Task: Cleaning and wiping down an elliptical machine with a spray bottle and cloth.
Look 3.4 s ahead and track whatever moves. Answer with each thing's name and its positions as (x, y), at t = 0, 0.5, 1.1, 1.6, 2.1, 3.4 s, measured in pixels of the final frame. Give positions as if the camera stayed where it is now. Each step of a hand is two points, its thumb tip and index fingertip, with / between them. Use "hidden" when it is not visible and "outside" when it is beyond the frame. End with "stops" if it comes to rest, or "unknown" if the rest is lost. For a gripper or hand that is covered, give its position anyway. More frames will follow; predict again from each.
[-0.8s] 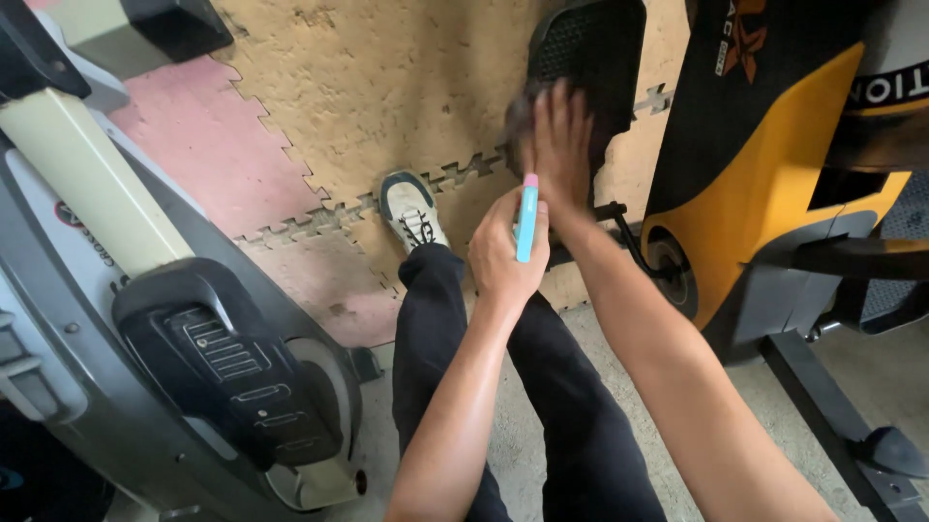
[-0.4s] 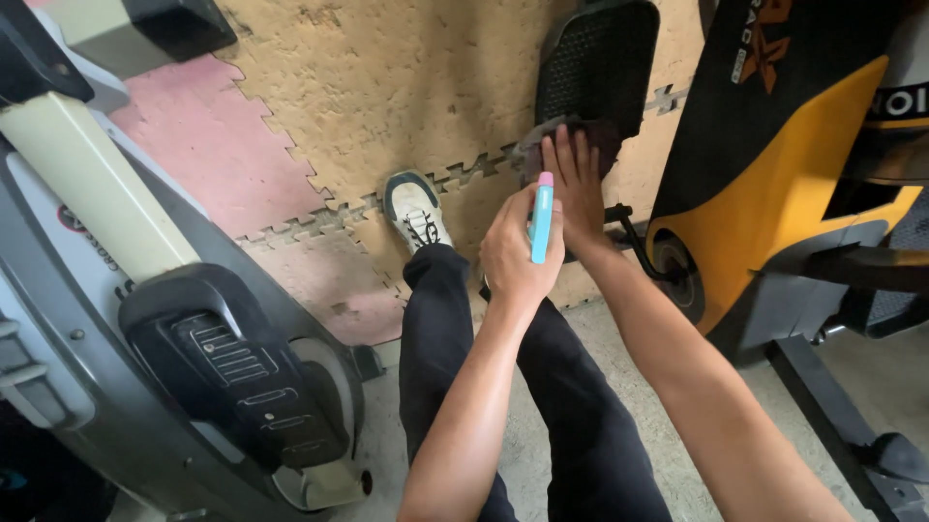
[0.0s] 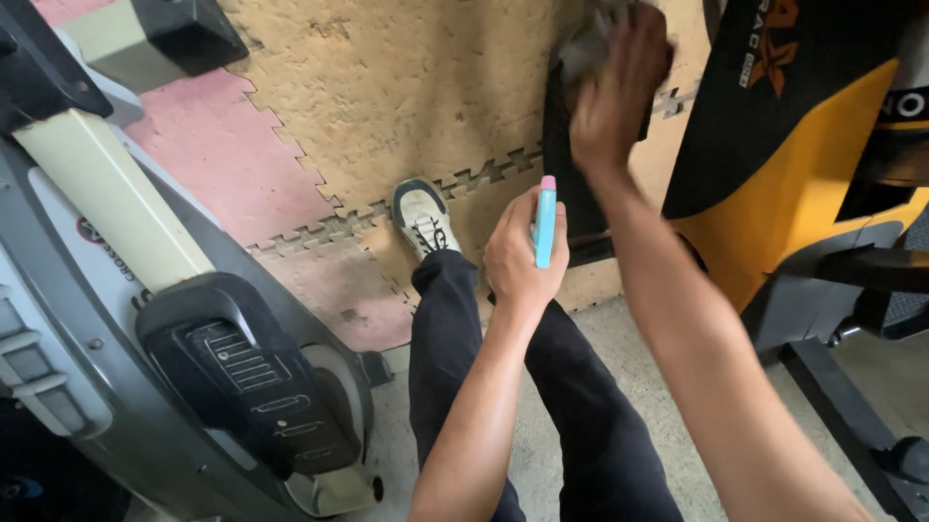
blue spray bottle with pink nozzle: (544, 226) (544, 220) (546, 216) (552, 233) (549, 245) (574, 273)
dark gray-brown cloth: (607, 52) (620, 54) (565, 139) (573, 127) (579, 185) (599, 219)
left hand: (558, 204)/(544, 188) (558, 199)/(545, 183) (558, 195)/(546, 177) (565, 214)/(553, 192) (562, 225)/(549, 209) (588, 259)/(576, 243)
right hand: (590, 76)/(621, 28) (610, 90)/(643, 47) (543, 156)/(557, 113) (551, 148)/(560, 100) (544, 213)/(559, 172) (586, 248)/(581, 220)

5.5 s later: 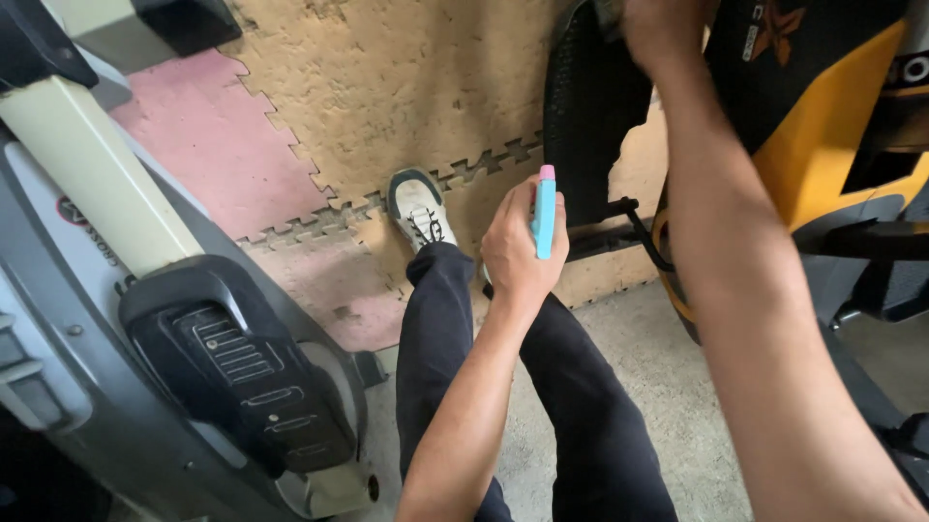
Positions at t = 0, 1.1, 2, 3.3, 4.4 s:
blue spray bottle with pink nozzle: (544, 216) (616, 256) (643, 272) (626, 207) (639, 296)
dark gray-brown cloth: hidden (616, 182) (642, 210) outside outside
left hand: (557, 195)/(544, 179) (634, 242)/(619, 224) (664, 259)/(652, 240) (656, 195)/(637, 160) (676, 278)/(664, 236)

